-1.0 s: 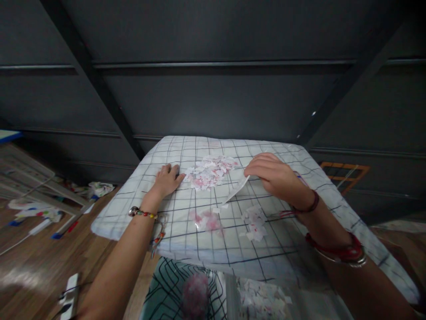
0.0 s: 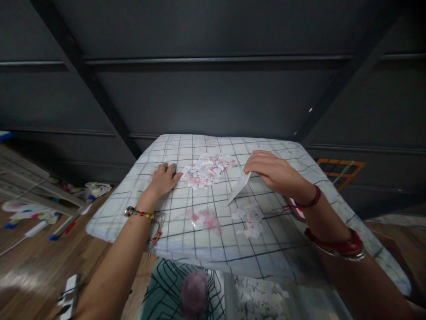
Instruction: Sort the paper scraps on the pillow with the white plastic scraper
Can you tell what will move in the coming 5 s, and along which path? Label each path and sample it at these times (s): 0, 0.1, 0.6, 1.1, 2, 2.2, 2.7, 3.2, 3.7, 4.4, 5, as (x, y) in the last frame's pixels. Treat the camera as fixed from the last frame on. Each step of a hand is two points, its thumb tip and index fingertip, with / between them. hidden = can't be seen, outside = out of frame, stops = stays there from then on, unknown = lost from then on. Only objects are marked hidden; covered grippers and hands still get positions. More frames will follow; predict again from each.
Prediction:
white plastic scraper: (240, 186) (244, 189) (226, 179) (228, 180) (230, 192) (225, 182) (228, 187) (249, 188) (225, 174) (221, 177) (215, 180)
left hand: (180, 173)/(175, 165) (180, 173)/(174, 165) (178, 170)/(176, 162) (177, 163)/(178, 169) (172, 164)/(173, 163) (172, 164)/(172, 163) stops
right hand: (263, 167)/(247, 177) (263, 168)/(248, 179) (248, 170)/(231, 175) (251, 172)/(234, 178) (254, 181)/(238, 187) (250, 176)/(235, 182) (251, 170)/(236, 179) (266, 168)/(251, 177) (251, 167)/(232, 169) (243, 173)/(225, 175) (232, 176)/(220, 178)

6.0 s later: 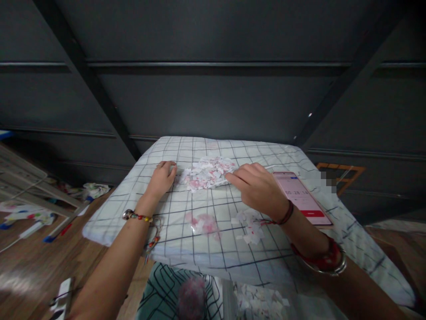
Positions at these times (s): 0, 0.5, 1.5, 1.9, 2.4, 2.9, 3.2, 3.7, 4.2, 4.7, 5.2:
white plastic scraper: (220, 182) (219, 182) (221, 183) (220, 184) (234, 185) (241, 185) (241, 195) (248, 197) (224, 189) (225, 179) (231, 170)
right hand: (243, 180)/(225, 180) (241, 179)/(224, 178) (245, 181)/(229, 183) (244, 178)/(229, 181) (258, 175)/(241, 179) (260, 174)/(246, 179) (261, 179)/(247, 188) (266, 177)/(251, 187) (252, 181)/(231, 183) (252, 177)/(231, 176) (252, 169)/(236, 167)

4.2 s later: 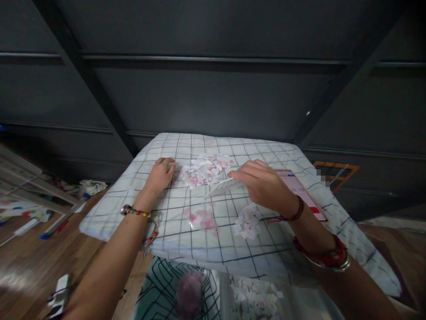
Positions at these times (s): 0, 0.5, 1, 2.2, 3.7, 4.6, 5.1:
white plastic scraper: (222, 185) (223, 176) (229, 167) (226, 167) (209, 159) (231, 167) (231, 173)
pile of mixed pink and white paper scraps: (204, 170) (204, 170) (205, 169) (202, 169) (218, 171) (218, 166) (219, 165)
left hand: (174, 164)/(176, 163) (174, 164)/(176, 163) (174, 163)/(177, 162) (162, 168)/(169, 163) (156, 174)/(161, 165) (178, 171)/(176, 163) (177, 170)/(175, 163)
right hand: (250, 177)/(229, 180) (250, 174)/(229, 173) (250, 166)/(234, 164) (250, 165)/(232, 165) (212, 151)/(212, 156) (254, 161)/(233, 161) (249, 168)/(233, 168)

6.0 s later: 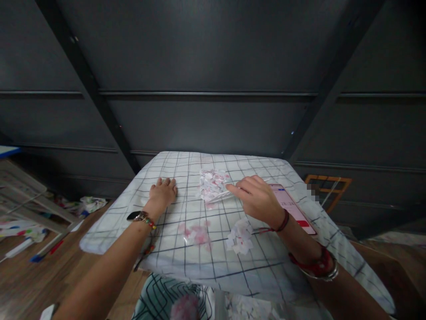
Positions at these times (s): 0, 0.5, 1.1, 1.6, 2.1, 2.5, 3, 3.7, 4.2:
white plastic scraper: (221, 196) (224, 199) (223, 201) (229, 207) (233, 213) (232, 206) (225, 190) (220, 198) (222, 203)
right hand: (243, 189)/(227, 190) (242, 194)/(227, 195) (244, 195)/(230, 198) (250, 193)/(235, 199) (252, 197)/(239, 203) (252, 193)/(240, 200) (248, 184)/(231, 186) (241, 194)/(227, 196) (243, 199)/(230, 202)

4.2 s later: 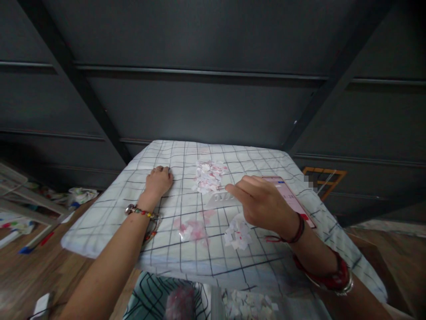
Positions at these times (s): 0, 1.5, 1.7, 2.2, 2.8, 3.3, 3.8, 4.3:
white plastic scraper: (220, 197) (234, 189) (233, 181) (236, 182) (243, 180) (233, 192) (232, 182) (229, 180)
right hand: (244, 194)/(229, 196) (257, 180)/(239, 182) (257, 177)/(240, 177) (261, 176)/(245, 177) (264, 175)/(247, 176) (260, 182)/(244, 187) (255, 177)/(240, 178) (253, 179)/(236, 179)

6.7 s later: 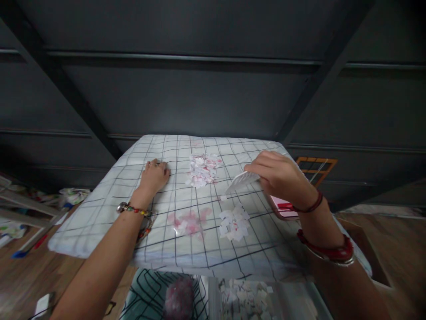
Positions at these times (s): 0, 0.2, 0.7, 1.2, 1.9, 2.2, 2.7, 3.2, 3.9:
white plastic scraper: (241, 181) (245, 180) (241, 188) (226, 187) (231, 184) (223, 187) (231, 173) (230, 179) (224, 178)
right hand: (262, 170)/(244, 174) (270, 170)/(250, 174) (265, 176)/(246, 181) (251, 178)/(233, 183) (255, 177)/(237, 181) (249, 179)/(231, 183) (258, 170)/(239, 171) (255, 176)/(236, 176) (250, 177)/(234, 179)

